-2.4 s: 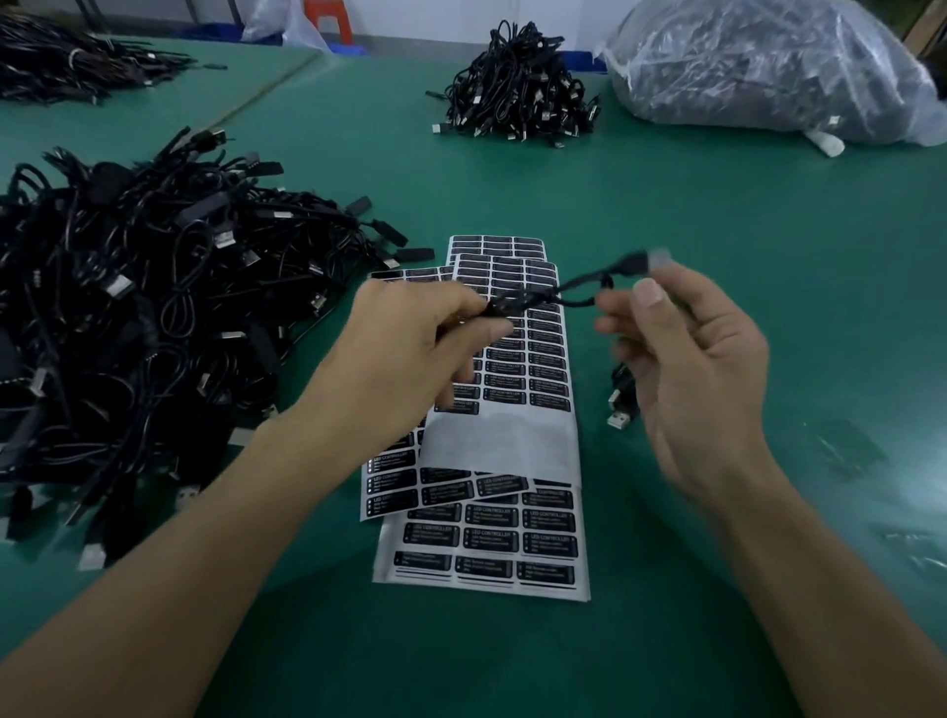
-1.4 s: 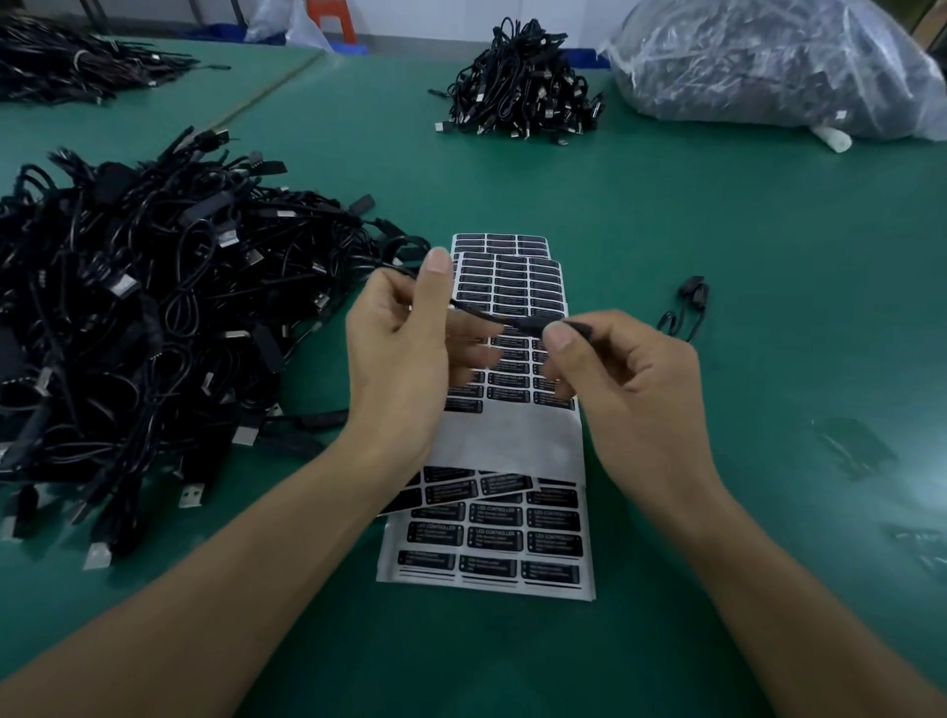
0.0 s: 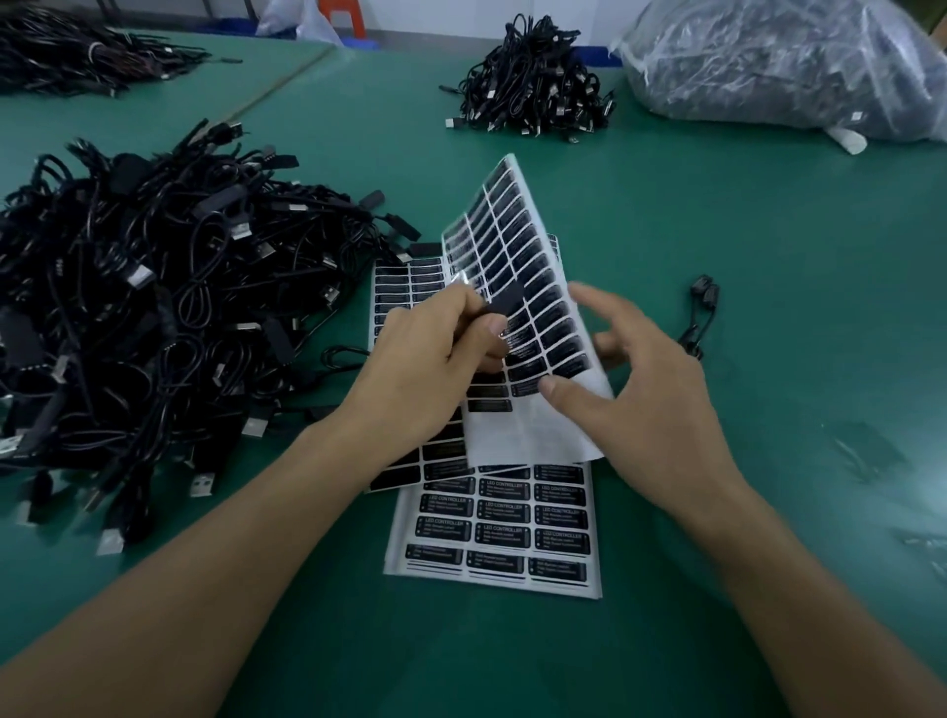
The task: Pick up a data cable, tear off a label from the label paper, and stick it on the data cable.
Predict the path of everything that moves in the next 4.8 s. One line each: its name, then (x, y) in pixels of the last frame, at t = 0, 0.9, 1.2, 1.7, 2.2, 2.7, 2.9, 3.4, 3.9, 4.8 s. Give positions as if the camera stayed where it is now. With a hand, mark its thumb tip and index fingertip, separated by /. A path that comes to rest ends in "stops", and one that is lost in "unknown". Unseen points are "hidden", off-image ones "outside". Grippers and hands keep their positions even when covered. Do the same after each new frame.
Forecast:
black USB data cable: (349, 357) (352, 365) (352, 367) (351, 369) (349, 369) (348, 370) (347, 370) (343, 370) (425, 279) (344, 377)
sheet of black labels: (525, 326) (543, 340) (542, 336) (545, 339) (545, 338) (546, 331) (551, 331) (553, 319) (540, 340) (516, 417)
small black label: hidden hidden hidden hidden hidden hidden hidden hidden (481, 359) (532, 344)
left hand: (494, 318)/(491, 340) (546, 394)/(496, 349) (536, 387)/(495, 354) (516, 368)/(475, 353) (530, 378)/(470, 354) (512, 367)/(460, 347) (506, 362)/(455, 341) (520, 368)/(456, 343) (479, 343)/(429, 316) (513, 342)/(450, 322)
right hand: (539, 382)/(558, 282) (550, 368)/(557, 294) (529, 375)/(550, 315) (531, 374)/(550, 318) (535, 371)/(554, 313) (534, 366)/(556, 311) (537, 366)/(558, 309) (533, 363)/(553, 310) (537, 371)/(555, 316) (535, 365)/(552, 365)

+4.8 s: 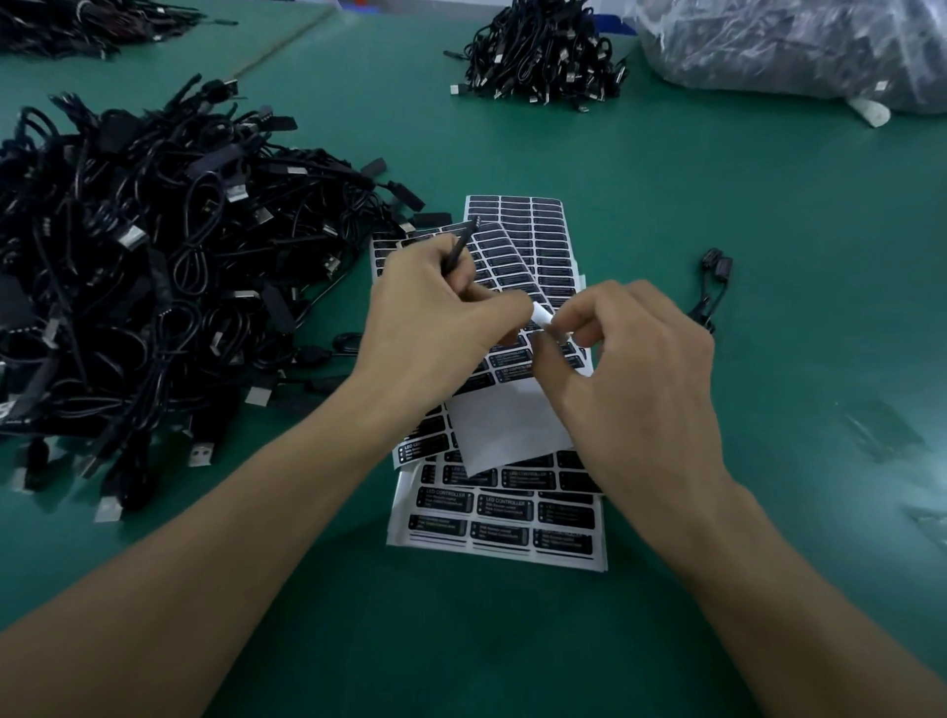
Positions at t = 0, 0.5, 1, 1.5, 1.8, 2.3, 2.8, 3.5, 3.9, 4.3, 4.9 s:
black USB data cable: (346, 345) (351, 349) (368, 356) (379, 365) (374, 369) (369, 374) (370, 373) (371, 373) (373, 372) (386, 370) (395, 369)
small black label: (540, 314) (580, 285) (576, 277) (578, 277) (572, 289) (566, 294) (564, 297) (563, 295) (562, 296) (562, 295) (578, 292)
left hand: (520, 312)/(455, 288) (488, 262)/(507, 308) (557, 319)/(578, 310) (572, 352)/(589, 271) (564, 338)/(567, 279) (566, 342)/(571, 301) (570, 345)/(572, 301) (559, 338)/(571, 307) (558, 340)/(564, 302) (554, 327)/(568, 306) (555, 332)/(572, 319)
right hand: (543, 336)/(560, 337) (572, 297)/(578, 303) (578, 292)/(573, 292) (574, 294)/(575, 292) (566, 302)/(573, 306) (565, 306)/(572, 308) (564, 308)/(566, 305) (566, 305)/(569, 303) (565, 306)/(566, 306) (565, 310)/(565, 310) (561, 295)/(571, 283)

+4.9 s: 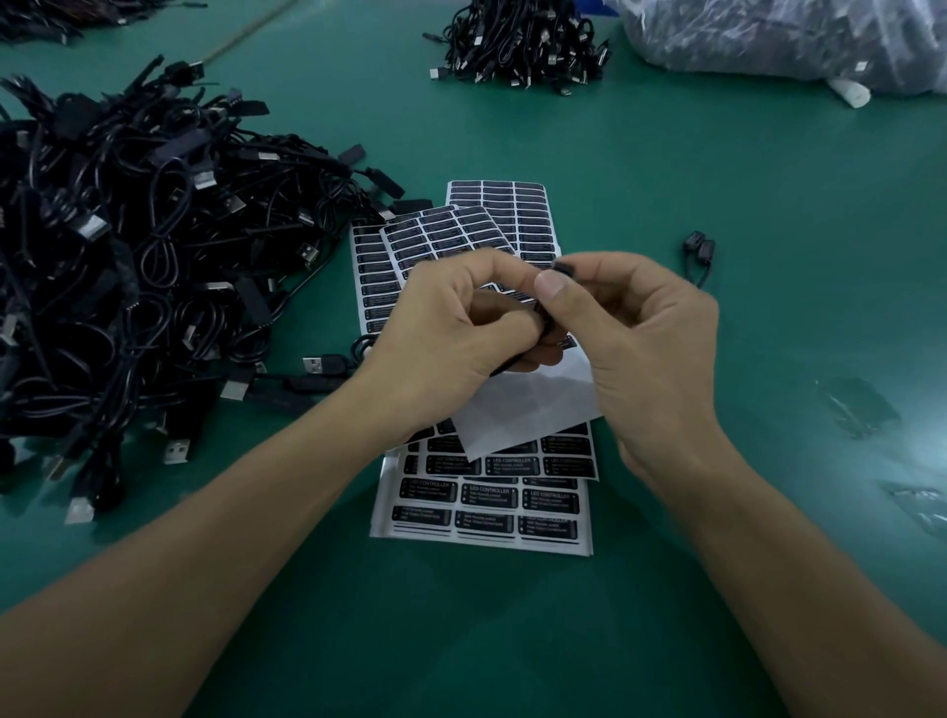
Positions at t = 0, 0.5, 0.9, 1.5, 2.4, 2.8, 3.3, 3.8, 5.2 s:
black USB data cable: (360, 352) (519, 200) (450, 327) (673, 329) (664, 302) stops
sheet of black labels: (511, 380) (511, 380) (511, 380) (511, 380) (511, 380) (511, 380) (511, 380) (511, 380) (504, 325)
small black label: (559, 275) (514, 201) (414, 112) hidden hidden hidden hidden hidden hidden
black USB data cable: hidden hidden hidden hidden hidden (275, 145) (255, 48) (508, 88) (470, 238)
short black bundled cable: hidden hidden hidden hidden hidden hidden hidden (450, 281) (479, 323)
left hand: (538, 318)/(554, 304) (523, 225)/(515, 217) (443, 139)/(439, 160) (349, 240)/(359, 216) (251, 220)/(252, 138) (291, 184)/(268, 163) (228, 37)/(235, 13) (463, 50)/(485, 11) (449, 237)/(475, 231)
right hand: (543, 279)/(552, 267) (510, 295)/(503, 259) (443, 340)/(465, 313) (699, 250)/(709, 218) (646, 289)/(645, 258) (630, 295)/(623, 268) (621, 299)/(614, 273) (592, 289)/(608, 258) (514, 352)/(542, 292)

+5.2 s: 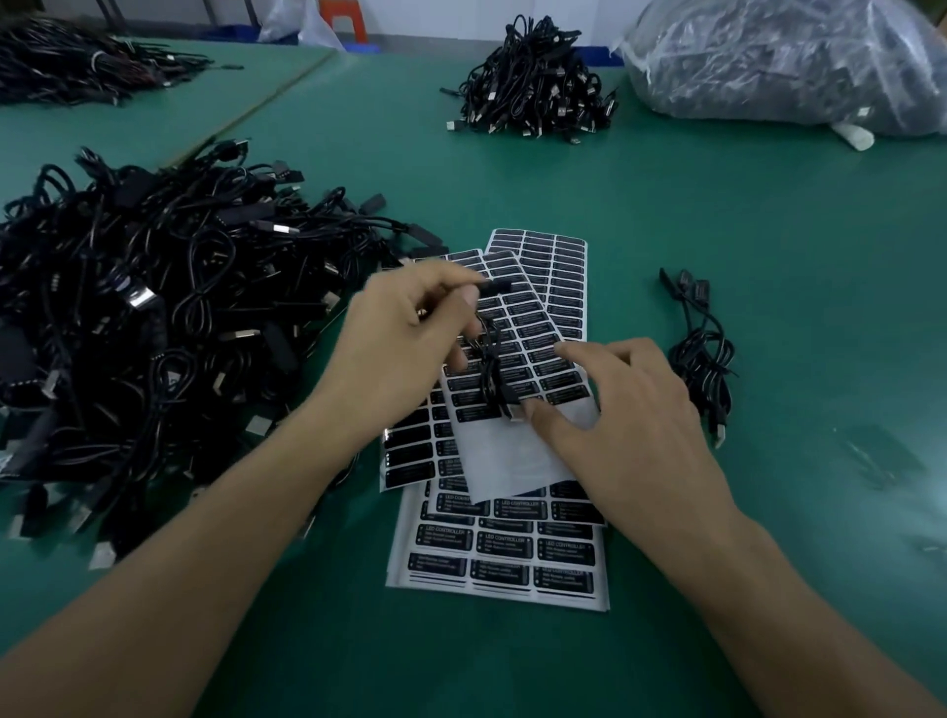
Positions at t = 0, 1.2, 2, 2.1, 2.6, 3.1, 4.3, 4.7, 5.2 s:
sheet of black labels: (518, 373) (503, 369) (506, 376) (507, 377) (514, 366) (510, 356) (488, 384) (510, 433) (510, 433)
black USB data cable: (485, 290) (487, 319) (505, 333) (514, 333) (510, 321) (517, 324) (327, 435) (354, 433) (355, 434)
small black label: hidden hidden hidden hidden hidden hidden (518, 367) (541, 358) (544, 357)
short black bundled cable: (493, 370) (613, 322) stops
left hand: (465, 289)/(490, 284) (524, 329)/(465, 341) (508, 345)/(500, 349) (508, 351)/(511, 332) (476, 340)/(516, 352) (515, 361)/(536, 348) (511, 344)/(524, 362) (534, 348)/(544, 362) (537, 348)/(551, 368)
right hand: (528, 398)/(554, 339) (560, 335)/(572, 322) (515, 401)/(552, 334) (517, 397)/(558, 337) (548, 374)/(561, 335) (556, 387)/(566, 329) (553, 398)/(567, 391) (504, 380)/(535, 390) (517, 365)/(528, 371)

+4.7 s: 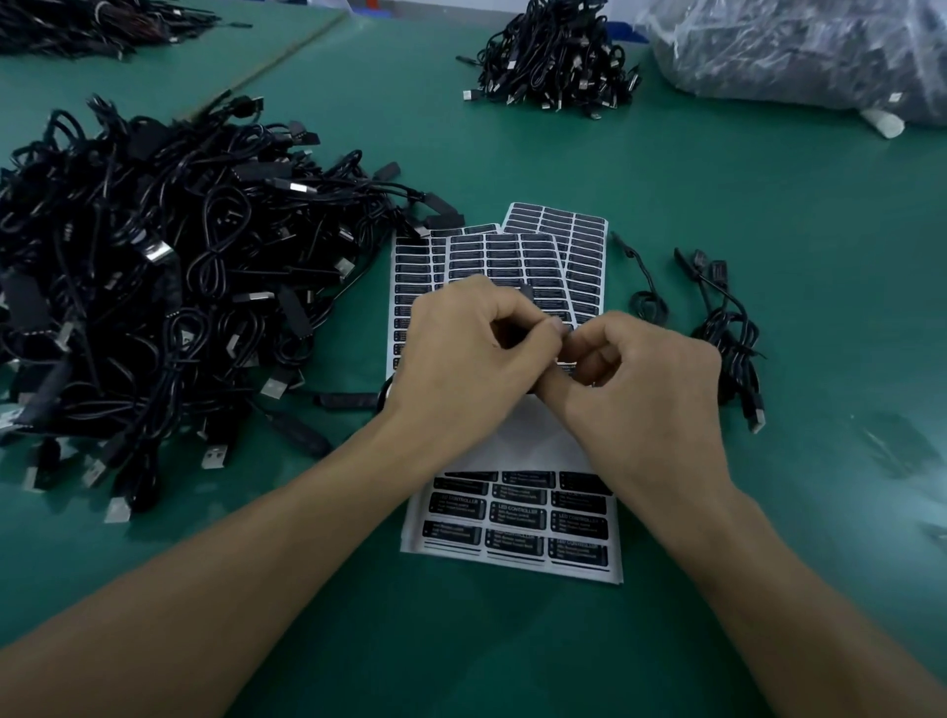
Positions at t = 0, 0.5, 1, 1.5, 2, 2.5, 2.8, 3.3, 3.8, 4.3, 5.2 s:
black USB data cable: (370, 400) (373, 401) (363, 400) (373, 440) (380, 466) (380, 467) (384, 468) (385, 470) (387, 469) (389, 471) (469, 421)
small black label: (562, 332) (565, 330) (585, 302) (573, 308) (570, 320) (568, 324) (567, 326) (569, 327) (567, 328) (567, 328) (563, 321)
left hand: (555, 321)/(565, 335) (558, 321)/(573, 341) (545, 322)/(545, 257) (563, 345)/(578, 323) (566, 365)/(585, 329) (567, 368)/(584, 331) (569, 370)/(582, 331) (576, 369)/(586, 331) (581, 377)/(590, 338) (578, 376)/(589, 340) (548, 350)/(562, 347)
right hand: (523, 352)/(554, 364) (537, 338)/(547, 344) (585, 310)/(581, 322) (575, 319)/(570, 324) (574, 325)/(571, 332) (567, 329)/(569, 338) (566, 332)/(568, 339) (567, 336)/(569, 347) (565, 335)/(568, 344) (565, 334)/(567, 345) (562, 336)/(578, 342)

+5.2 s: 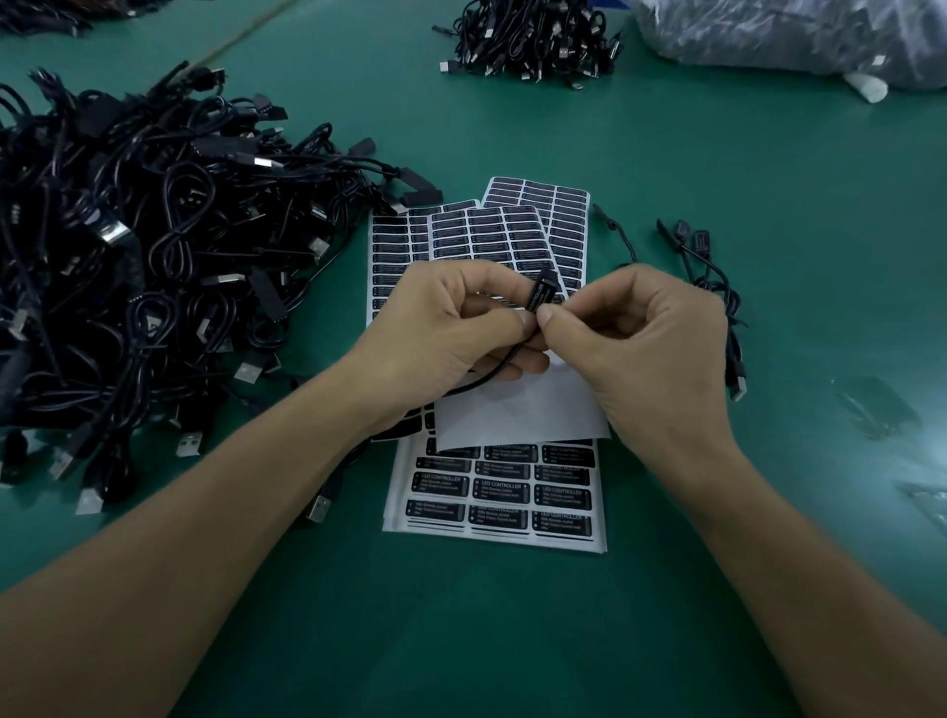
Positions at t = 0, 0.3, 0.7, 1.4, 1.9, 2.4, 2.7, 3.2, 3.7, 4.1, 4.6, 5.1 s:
black USB data cable: (444, 395) (449, 393) (485, 386) (434, 359) (670, 257) (712, 272) stops
small black label: (542, 293) (551, 289) (553, 305) (458, 183) (581, 129) hidden hidden hidden hidden hidden hidden hidden
black USB data cable: hidden hidden hidden hidden hidden hidden (274, 111) (436, 211) (595, 309) (569, 273) (619, 238) (540, 298)
left hand: (529, 323)/(542, 320) (531, 324)/(551, 320) (566, 333)/(545, 340) (485, 188)/(482, 210) (360, 152)/(377, 198) (250, 201)/(257, 145) (250, 93)/(260, 87) unknown
right hand: (541, 309)/(557, 314) (537, 299)/(555, 263) (570, 264)/(552, 309) (417, 378)/(432, 374) (674, 240)/(655, 237) (677, 263)/(676, 242) (653, 270)/(647, 257) (532, 317)/(552, 247) (545, 298)/(532, 291) (642, 243)/(634, 243) (691, 232)/(679, 233) (600, 282)/(593, 293)

